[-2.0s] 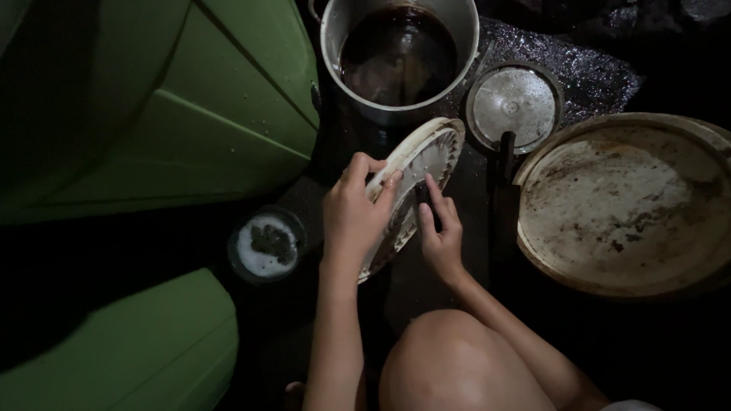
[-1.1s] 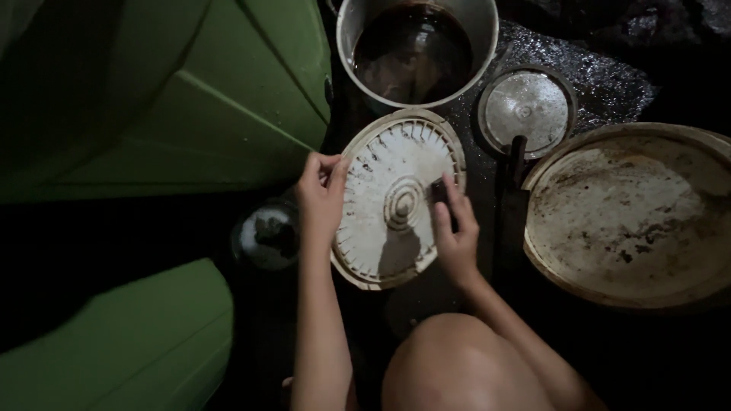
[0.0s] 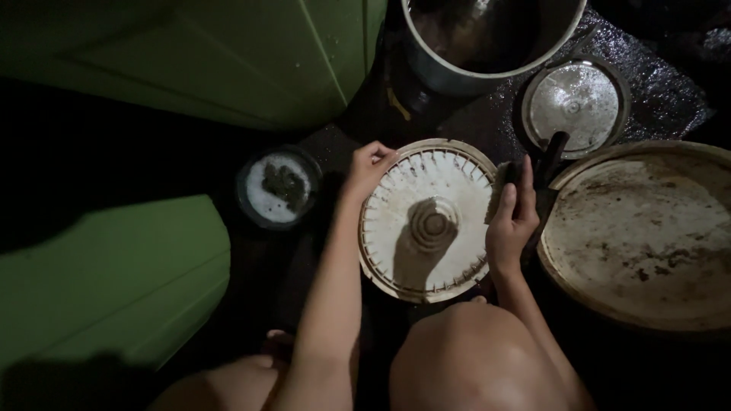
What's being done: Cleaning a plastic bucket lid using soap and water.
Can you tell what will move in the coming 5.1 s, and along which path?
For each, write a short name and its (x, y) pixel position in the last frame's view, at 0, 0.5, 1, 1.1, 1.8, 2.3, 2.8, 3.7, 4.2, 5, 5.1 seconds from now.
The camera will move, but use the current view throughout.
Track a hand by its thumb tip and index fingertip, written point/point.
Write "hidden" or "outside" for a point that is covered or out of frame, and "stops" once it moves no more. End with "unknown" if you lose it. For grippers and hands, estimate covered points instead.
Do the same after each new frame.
white plastic bucket lid: (432, 221) (438, 214) (442, 215) (445, 216) (443, 216) (444, 217) (448, 213) (453, 213) (441, 201) stops
dark scrub brush: (503, 190) (464, 198) (421, 175) (406, 178) (397, 182) (418, 159) (392, 188) (406, 173) stops
large metal pot: (491, 29) (491, 29) (491, 29) (491, 29) (491, 29) (491, 29) (491, 29) (491, 29) outside (507, 38) (501, 35)
left hand: (397, 155)/(394, 156) (375, 175)/(369, 167) (366, 202)/(364, 188) (367, 206)/(365, 191) (365, 209)/(366, 191) (367, 213)/(365, 193) (372, 219)/(371, 197) (391, 178)/(390, 167) (416, 110)/(421, 108) (436, 119)/(446, 113) (432, 122)/(443, 115)
right hand: (510, 186)/(528, 159) (459, 200)/(472, 175) (421, 171)/(418, 150) (415, 185)/(388, 165) (390, 192)/(379, 168) (403, 172)/(399, 144) (382, 205)/(371, 179) (433, 181)/(438, 158) (492, 74)/(480, 82) (507, 133)/(500, 118) (505, 132)/(499, 117)

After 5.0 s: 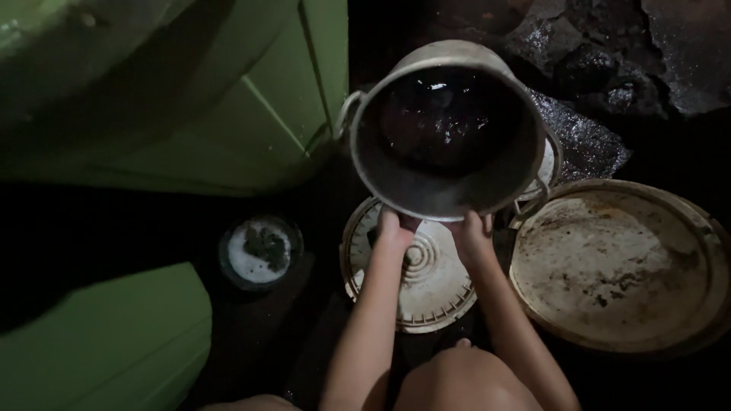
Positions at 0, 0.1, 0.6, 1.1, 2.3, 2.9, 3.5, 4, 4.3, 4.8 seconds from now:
white plastic bucket lid: (413, 263) (413, 263) (413, 263) (413, 263) (411, 250) (416, 247) stops
dark scrub brush: (376, 240) (376, 240) (376, 240) (376, 240) (376, 240) (403, 208) (361, 227) (381, 203) (378, 206) (361, 225)
large metal pot: (447, 134) (440, 136) (459, 146) (481, 136) (432, 89) stops
left hand: (397, 191)/(406, 185) (395, 193)/(404, 186) (397, 201)/(411, 201) (412, 210)/(413, 216) (331, 223)/(331, 223) (338, 229)/(337, 228) stops
right hand: (462, 207)/(455, 192) (460, 209)/(453, 194) (464, 225)/(473, 214) (483, 224)/(490, 220) (465, 144)/(455, 150) (397, 225)/(404, 189) (357, 241)/(345, 218) (376, 218)/(361, 190) (380, 220)/(362, 195) (359, 238)/(343, 219)

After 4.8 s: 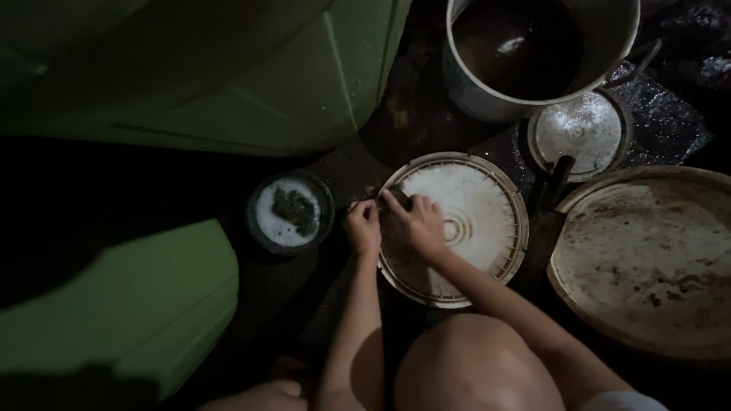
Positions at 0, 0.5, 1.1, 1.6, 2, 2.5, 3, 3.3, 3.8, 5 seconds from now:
dark scrub brush: (399, 200) (413, 185) (415, 184) (446, 173) (408, 186) (416, 181) (400, 193) (405, 188) (410, 180) (426, 169)
right hand: (398, 213)/(385, 191) (417, 198)/(400, 172) (425, 199)/(404, 174) (443, 191)/(437, 160) (410, 206)/(397, 178) (415, 196)/(400, 170) (396, 208)/(383, 183) (402, 206)/(390, 175) (413, 194)/(391, 172) (417, 186)/(407, 157)

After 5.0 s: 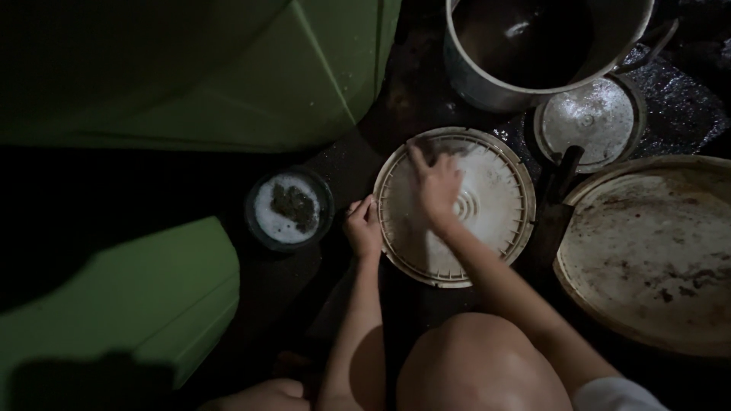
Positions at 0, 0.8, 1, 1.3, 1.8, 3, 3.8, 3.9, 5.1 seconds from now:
dark scrub brush: (426, 155) (452, 140) (441, 144) (423, 150) (398, 185) (401, 183) (401, 178) (398, 192) (393, 193)
left hand: (373, 202)/(372, 196) (373, 204)/(370, 199) (375, 203)/(373, 198) (375, 203)/(373, 196) (376, 202)/(373, 195) (377, 208)/(374, 201) (379, 209)/(376, 196) (375, 205)/(373, 193) (371, 204)/(375, 181)
right hand: (417, 173)/(406, 144) (438, 153)/(445, 147) (426, 148)/(435, 146) (427, 167)/(408, 138) (401, 199)/(382, 181) (401, 198)/(383, 176) (406, 201)/(385, 174) (391, 208)/(381, 181) (409, 195)/(378, 179)

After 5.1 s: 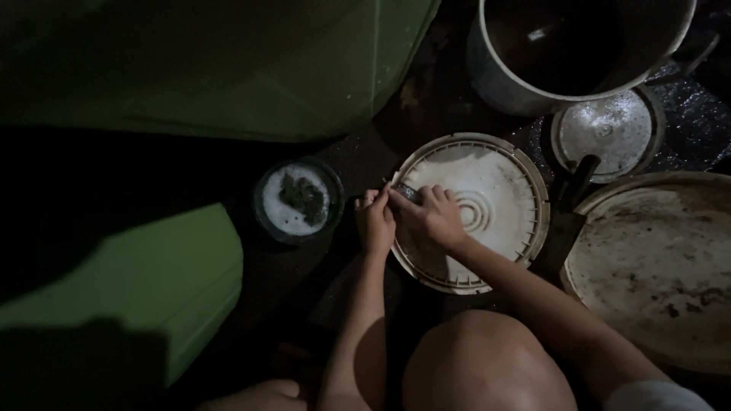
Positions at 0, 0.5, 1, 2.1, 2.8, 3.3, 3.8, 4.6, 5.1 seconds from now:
dark scrub brush: (408, 195) (432, 164) (424, 168) (415, 179) (414, 187) (444, 155) (412, 181) (415, 181) (451, 174)
left hand: (384, 205)/(389, 182) (386, 207)/(389, 185) (386, 203)/(386, 183) (386, 203)/(386, 184) (386, 204)/(386, 186) (388, 203)/(387, 184) (385, 204)/(385, 184) (387, 201)/(387, 181) (388, 221)/(384, 207)
right hand: (424, 198)/(394, 181) (433, 183)/(407, 165) (426, 184)/(414, 156) (417, 190)/(403, 167) (411, 201)/(401, 177) (431, 169)/(428, 147) (415, 192)/(405, 164) (416, 201)/(397, 179) (447, 196)/(435, 166)

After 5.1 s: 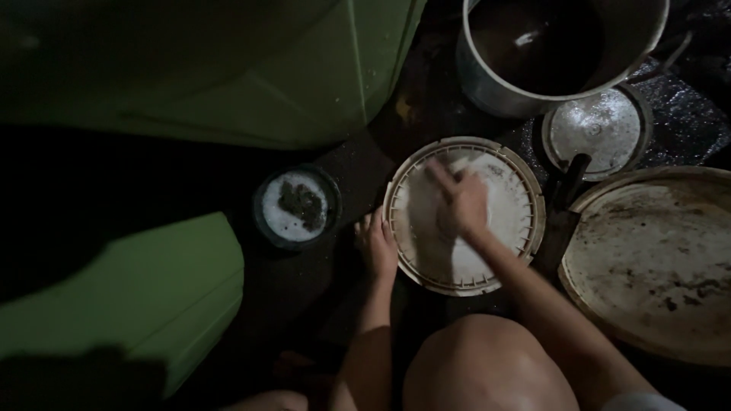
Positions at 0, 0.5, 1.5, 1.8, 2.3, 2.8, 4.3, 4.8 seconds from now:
white plastic bucket lid: (464, 216) (467, 207) (464, 207) (462, 208) (466, 208) (462, 209) (452, 202) (450, 186)
dark scrub brush: (445, 172) (407, 184) (403, 204) (400, 203) (422, 248) (425, 248) (559, 139) (559, 139)
left hand: (385, 221)/(381, 207) (384, 197)/(387, 182) (384, 218)/(380, 205) (381, 218)/(379, 205) (387, 215)/(385, 199) (387, 211)/(382, 200) (383, 197)/(375, 197) (379, 181)/(370, 183)
right hand: (443, 194)/(430, 164) (404, 196)/(393, 175) (402, 216)/(387, 197) (417, 203)/(392, 184) (426, 262)/(408, 242) (427, 261)/(412, 241) (525, 210)/(533, 209) (524, 197)/(536, 196)

